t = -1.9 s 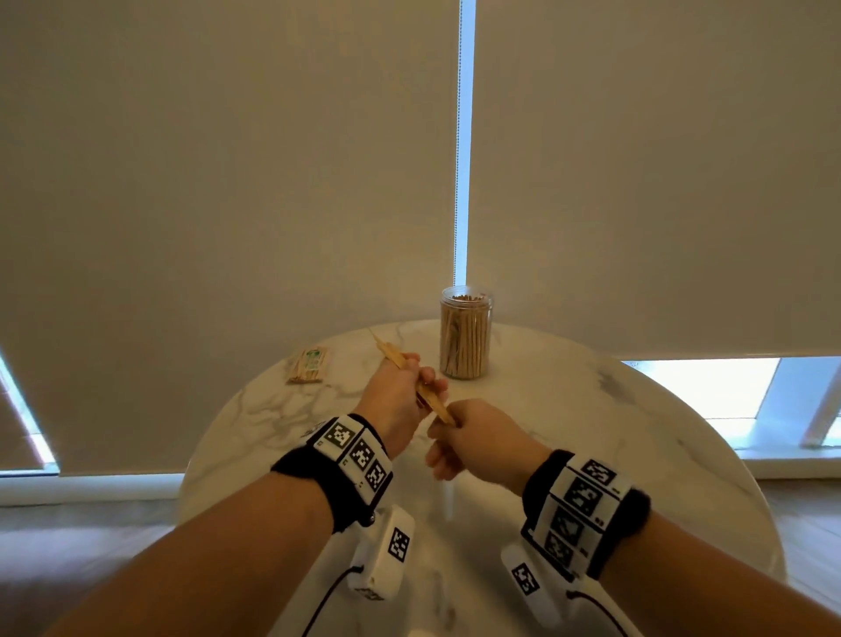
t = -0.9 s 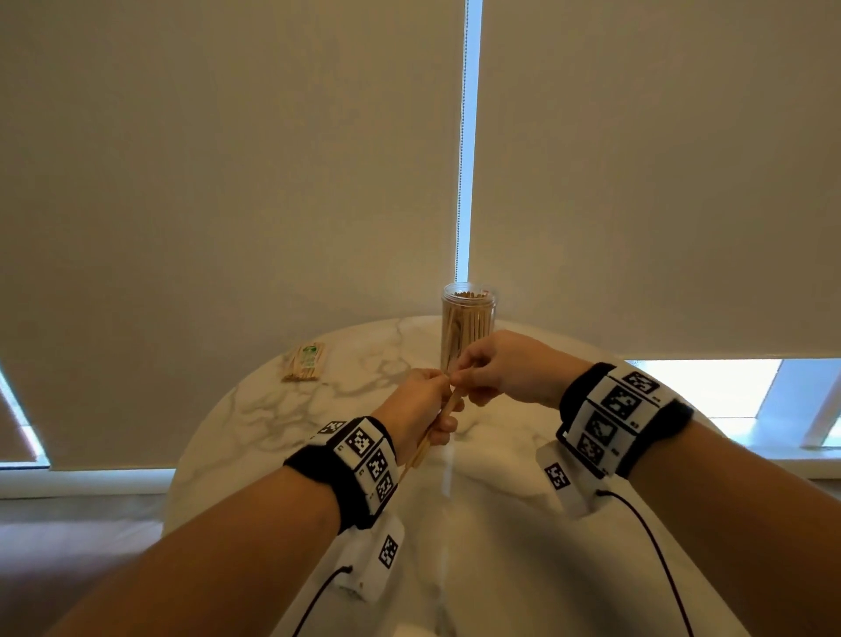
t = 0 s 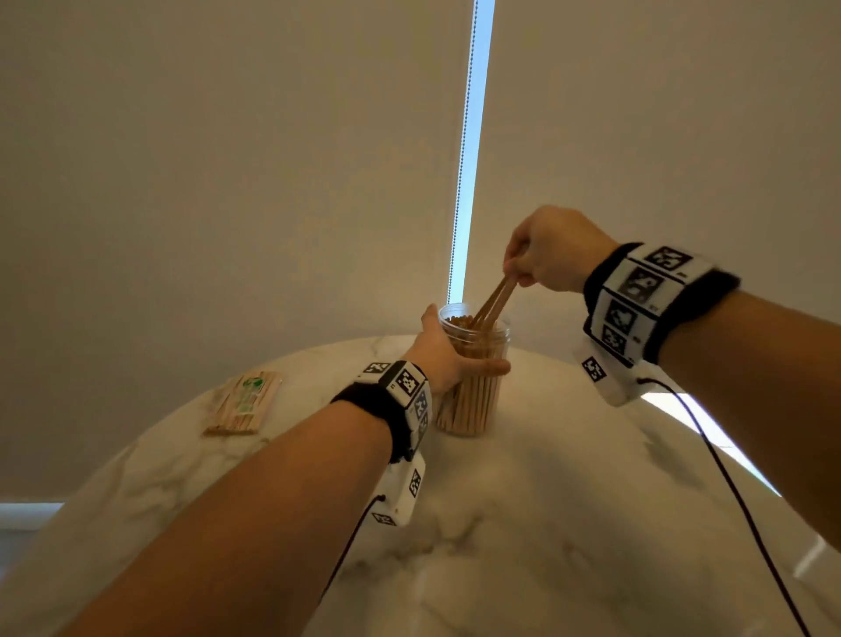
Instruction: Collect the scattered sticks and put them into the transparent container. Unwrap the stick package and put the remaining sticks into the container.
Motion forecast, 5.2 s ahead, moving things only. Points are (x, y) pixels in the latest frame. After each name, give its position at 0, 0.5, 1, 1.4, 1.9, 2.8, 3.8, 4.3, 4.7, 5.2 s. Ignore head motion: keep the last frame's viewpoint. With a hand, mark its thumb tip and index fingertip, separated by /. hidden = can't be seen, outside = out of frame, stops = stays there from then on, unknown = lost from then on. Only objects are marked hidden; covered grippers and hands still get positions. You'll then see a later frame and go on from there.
clear plastic stick wrapper with green label: (243, 402) (243, 402) (243, 402) (243, 402) (243, 402) (395, 389) (396, 352) (356, 357) (392, 347) (369, 315)
thick bundle of wooden sticks: (243, 402) (243, 402) (243, 402) (243, 402) (243, 402) (396, 387) (397, 351) (358, 355) (398, 353) (405, 387)
left hand: (505, 364)/(432, 307) (491, 369)/(441, 313) (492, 368)/(441, 312) (491, 369)/(440, 313) (375, 356)/(353, 352) (358, 336)/(374, 325) (413, 321)/(410, 325) (356, 319)/(363, 316) (401, 302)/(395, 289) (352, 240)/(357, 244)
right hand: (508, 262)/(505, 266) (460, 315)/(460, 318) (447, 312)/(462, 310) (449, 315)/(459, 309) (453, 291)/(460, 314) (433, 378)/(417, 378) (454, 350)/(456, 359) (410, 386)/(407, 420) (445, 379)/(401, 406) (424, 421)/(397, 431)

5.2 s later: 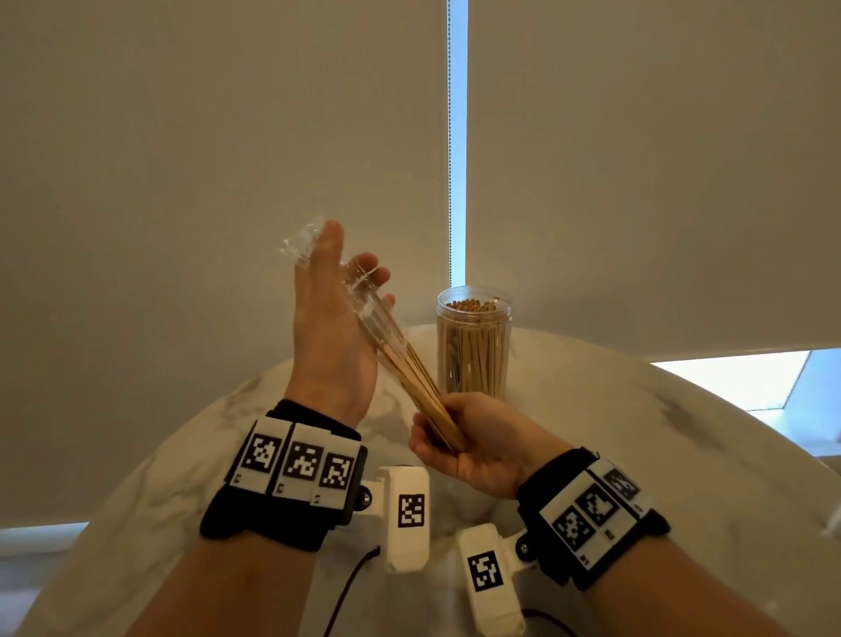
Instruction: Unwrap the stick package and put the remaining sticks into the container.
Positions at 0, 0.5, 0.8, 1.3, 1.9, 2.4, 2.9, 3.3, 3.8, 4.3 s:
clear plastic stick wrapper with green label: (365, 302) (347, 297) (374, 299) (344, 289) (388, 399) (446, 448) stops
thick bundle of wooden sticks: (413, 376) (417, 377) (425, 378) (435, 370) (496, 329) (473, 372) (487, 386) (474, 365) (505, 340) (550, 260)
left hand: (340, 228)/(347, 233) (376, 272)/(369, 263) (351, 248)/(398, 245) (343, 255)/(372, 251) (408, 384)/(406, 387) (449, 304)/(463, 344) (499, 342)/(477, 386) (465, 331)/(443, 377) (475, 328)/(497, 353) (502, 351)/(412, 291)
right hand: (433, 406)/(407, 418) (461, 374)/(429, 384) (434, 374)/(414, 412) (450, 367)/(441, 403) (519, 339)/(509, 365) (504, 344)/(504, 382) (497, 352)/(503, 384) (500, 309)/(495, 335) (491, 314)/(481, 333) (547, 241)/(531, 254)

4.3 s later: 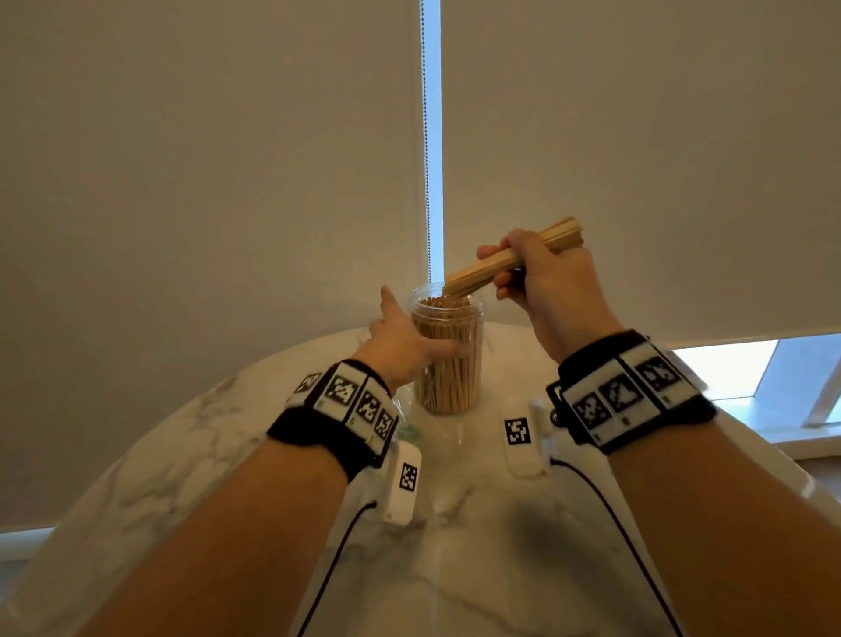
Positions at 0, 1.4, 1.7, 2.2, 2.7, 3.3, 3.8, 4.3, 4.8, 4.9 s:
thick bundle of wooden sticks: (513, 257) (435, 278) (437, 279) (433, 300) hidden hidden hidden hidden hidden hidden
left hand: (472, 347)/(386, 287) (472, 342)/(413, 307) stops
right hand: (513, 238)/(498, 251) (414, 289)/(439, 284) (414, 294)/(439, 292) (428, 295)/(428, 291) (420, 282)/(419, 281) (425, 297)/(422, 294) (447, 299)/(440, 302) (435, 297)/(440, 294) (427, 301)/(426, 300) (426, 293)/(434, 296)

